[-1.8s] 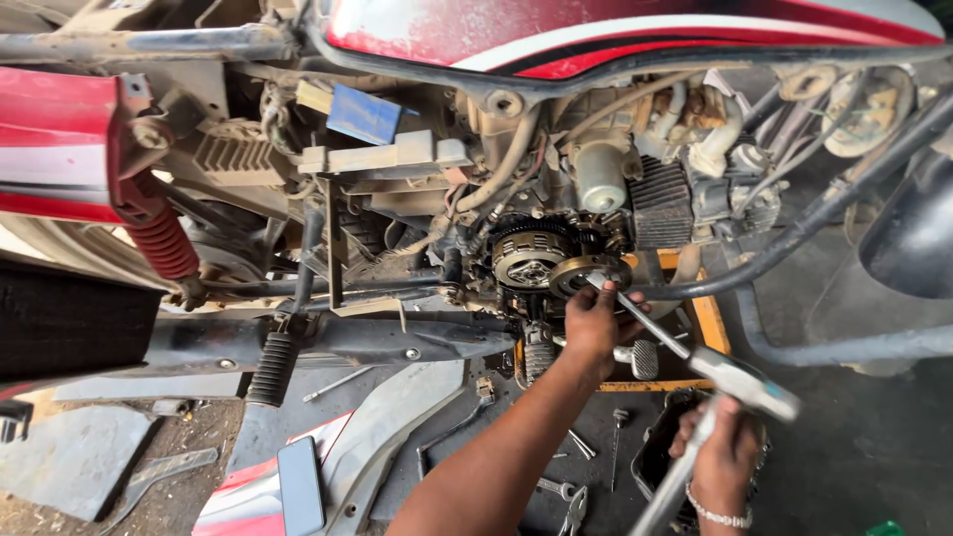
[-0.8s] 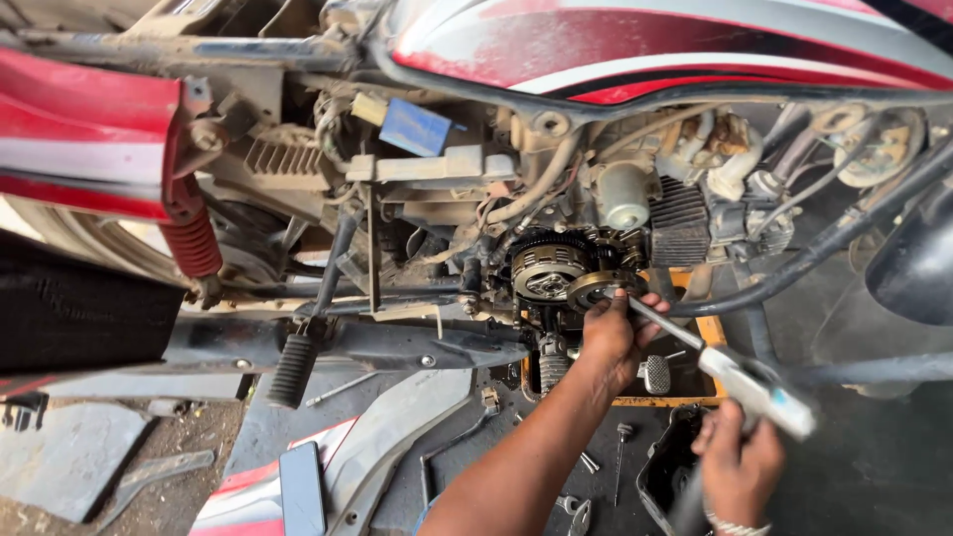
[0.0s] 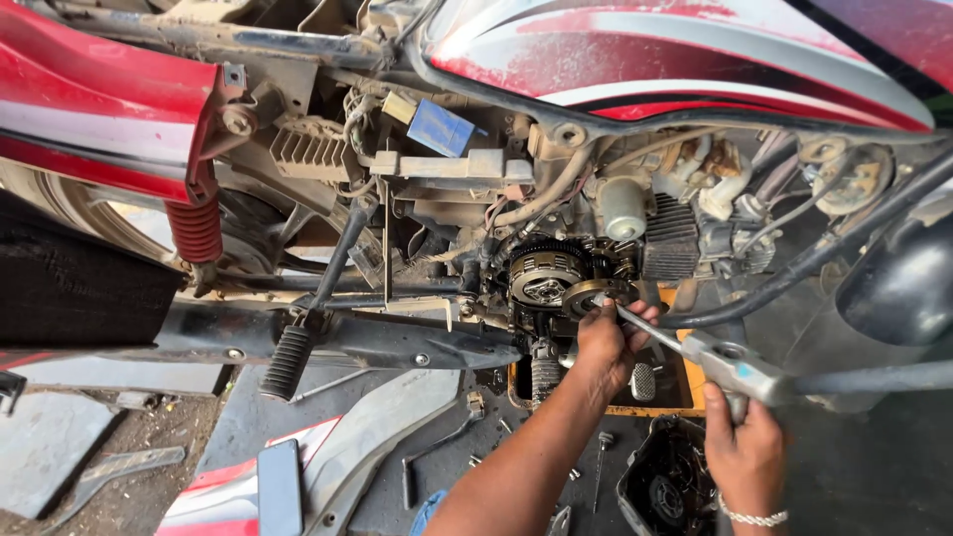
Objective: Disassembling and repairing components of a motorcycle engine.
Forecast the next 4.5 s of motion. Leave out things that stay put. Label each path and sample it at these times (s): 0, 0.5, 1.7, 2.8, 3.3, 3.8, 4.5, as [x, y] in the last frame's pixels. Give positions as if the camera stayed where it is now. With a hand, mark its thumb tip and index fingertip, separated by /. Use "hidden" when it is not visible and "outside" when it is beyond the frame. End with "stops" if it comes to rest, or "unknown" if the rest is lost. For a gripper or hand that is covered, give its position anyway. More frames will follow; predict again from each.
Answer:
steel hammer: [736, 399] [712, 405] [742, 441] hidden hidden hidden hidden
steel socket tool with rod: [643, 325] [640, 322] [622, 347] outside stops
left hand: [604, 298]/[626, 302] [606, 302]/[635, 302] [621, 316]/[624, 319] outside/[554, 511] [595, 339]/[606, 337] [603, 331]/[626, 329] [603, 325]/[627, 317]
right hand: [721, 399]/[731, 408] [696, 391]/[721, 384] [728, 418]/[727, 438] unknown

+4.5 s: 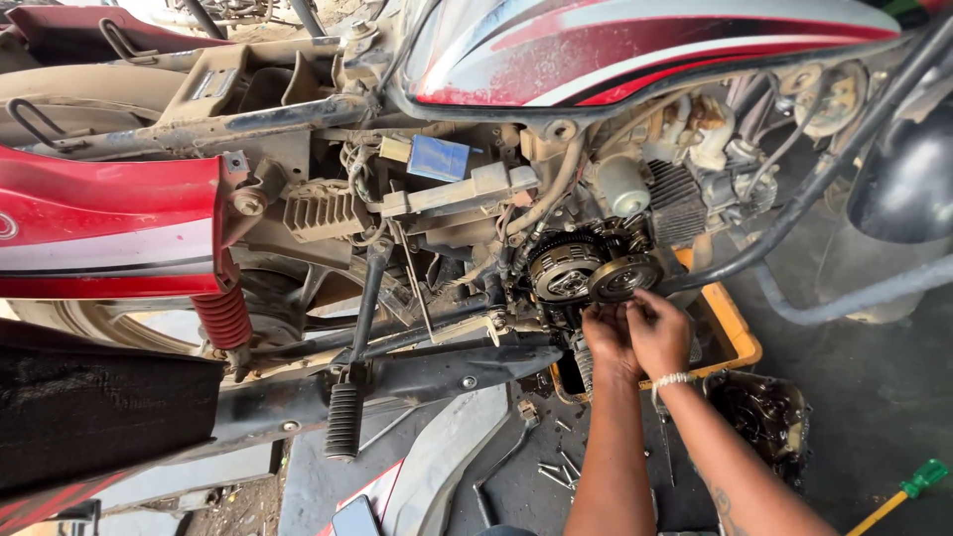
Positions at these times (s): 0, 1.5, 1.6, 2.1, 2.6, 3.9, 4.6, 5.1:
round metal oil filter rotor: [625, 277] [720, 368] [725, 381] [709, 420] [705, 426] hidden [742, 425] [742, 425]
black rag: hidden hidden hidden hidden hidden [661, 453] [584, 318] [607, 481]
left hand: [592, 306]/[611, 292] [672, 361]/[677, 372] [688, 371]/[679, 374] [746, 433]/[756, 377] [622, 454]/[622, 402] [675, 433]/[651, 400] [607, 328]/[584, 297] [636, 492]/[641, 469]
right hand: [629, 305]/[633, 291] [737, 368]/[738, 364] [739, 381]/[735, 381] [716, 413]/[721, 409] [727, 412]/[723, 412] [692, 455]/[686, 449] [608, 437]/[629, 448] outside

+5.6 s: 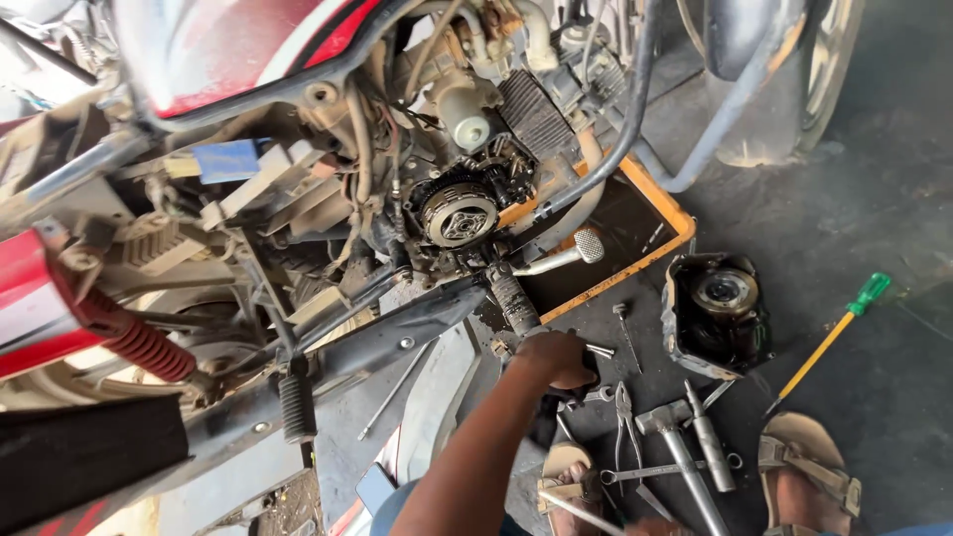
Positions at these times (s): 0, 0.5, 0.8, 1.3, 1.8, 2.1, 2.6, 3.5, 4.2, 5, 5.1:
black rag: [557, 396] [592, 410] [598, 427] stops
T-handle socket wrench: [645, 441] [686, 386] [624, 332] [570, 291] [553, 275] [548, 281] [534, 290] [525, 294] [520, 296] [532, 284] [534, 287]
left hand: [590, 381]/[580, 366] [606, 420]/[595, 377] [600, 294]/[610, 295] [560, 267]/[562, 270] [547, 268]/[537, 264] [594, 428]/[576, 381] [597, 384]/[578, 383] [594, 414]/[607, 482] [503, 293]/[491, 290] [524, 234]/[516, 230] [519, 233]/[520, 229]

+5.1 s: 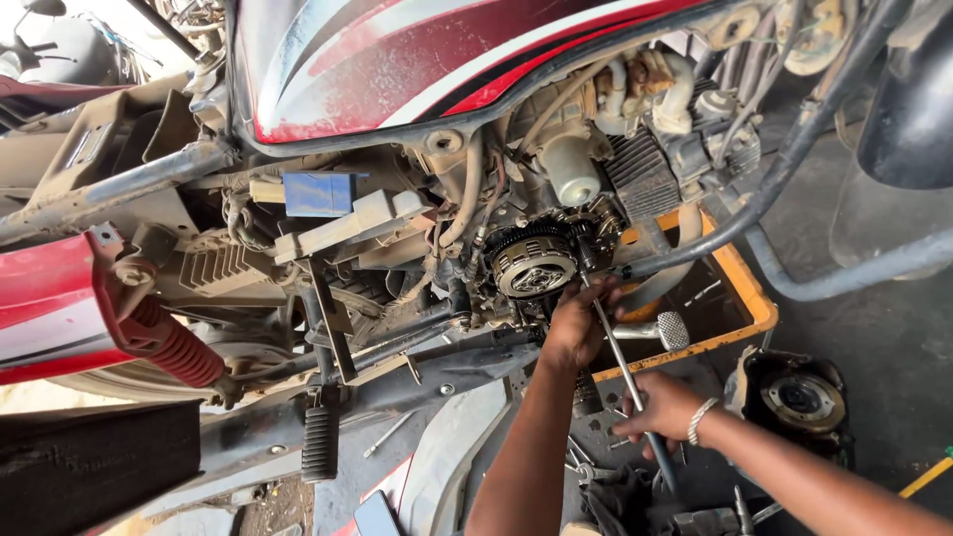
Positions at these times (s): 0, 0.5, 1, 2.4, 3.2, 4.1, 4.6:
T-handle socket wrench: [622, 365] [616, 365] [609, 369] [625, 370] outside [662, 489] [573, 414]
left hand: [597, 282]/[598, 277] [594, 282]/[589, 278] [594, 279]/[594, 275] [579, 262]/[584, 266] [763, 400]/[758, 379] [537, 399]/[520, 383] [542, 306]/[517, 288]
right hand: [615, 427]/[627, 416] [609, 426]/[622, 415] [605, 423]/[617, 422] [627, 425]/[644, 426] outside [681, 526]/outside [569, 437]/[563, 456]

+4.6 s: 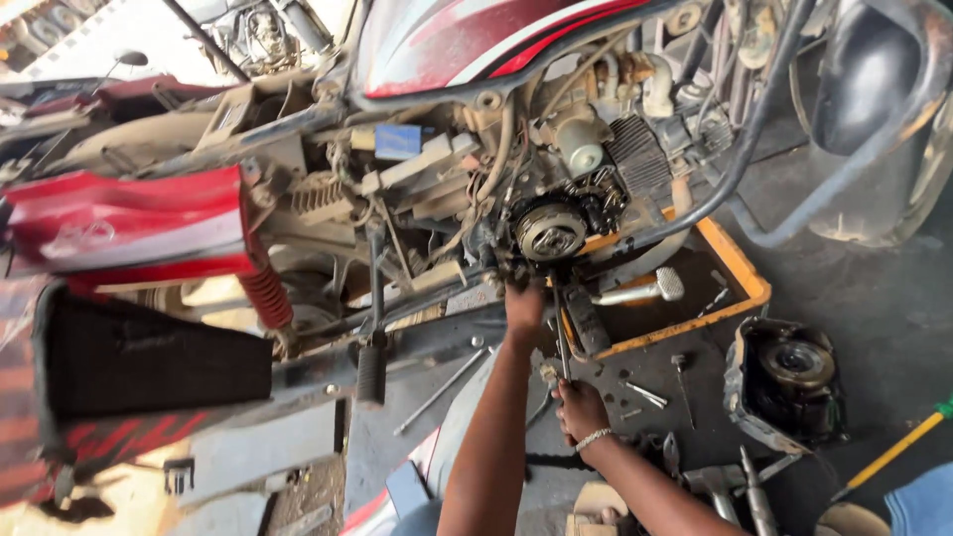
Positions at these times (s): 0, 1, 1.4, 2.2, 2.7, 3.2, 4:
T-handle socket wrench: [564, 365] [554, 346] [554, 345] [563, 349] [556, 346] [561, 354] [547, 353]
left hand: [540, 280]/[521, 269] [485, 254]/[532, 251] [491, 252]/[534, 250] [492, 254]/[536, 255] [496, 253]/[536, 255] [533, 299]/[531, 303] [547, 428]/[547, 425]
right hand: [561, 381]/[556, 398] [557, 365]/[545, 380] [558, 363]/[541, 377] [571, 362]/[547, 379] [561, 359]/[541, 377] [557, 366]/[550, 383] [555, 385]/[546, 417]

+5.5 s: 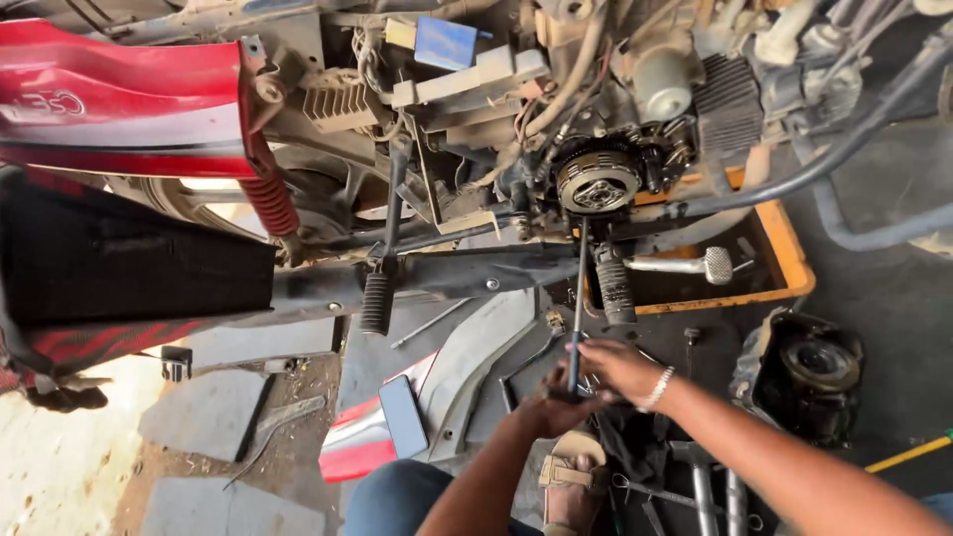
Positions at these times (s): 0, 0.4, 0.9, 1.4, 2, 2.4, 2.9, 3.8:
T-handle socket wrench: [576, 320] [588, 329] [586, 333] [583, 338] [587, 346] [589, 344] [590, 339] [590, 325]
left hand: [611, 407]/[585, 369] [552, 297]/[540, 293] [558, 217]/[577, 219] [559, 219]/[581, 212] [560, 219]/[583, 214] [564, 220]/[587, 216] [566, 218]/[588, 213] [573, 220]/[595, 214]
right hand: [584, 355]/[575, 363] [580, 363]/[582, 368] [569, 381]/[578, 385] [557, 383]/[566, 389] [568, 368]/[574, 385] [579, 355]/[576, 374] [585, 348]/[581, 372] [582, 378]/[571, 372]

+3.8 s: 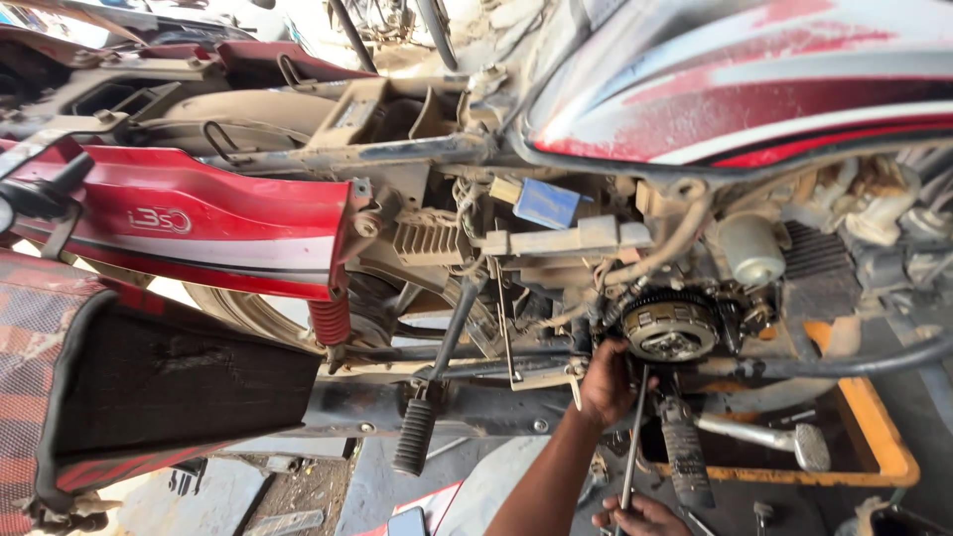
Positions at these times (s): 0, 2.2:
T-handle socket wrench: [633, 454] [650, 463]
right hand: [619, 513]/[606, 503] [623, 529]/[629, 535]

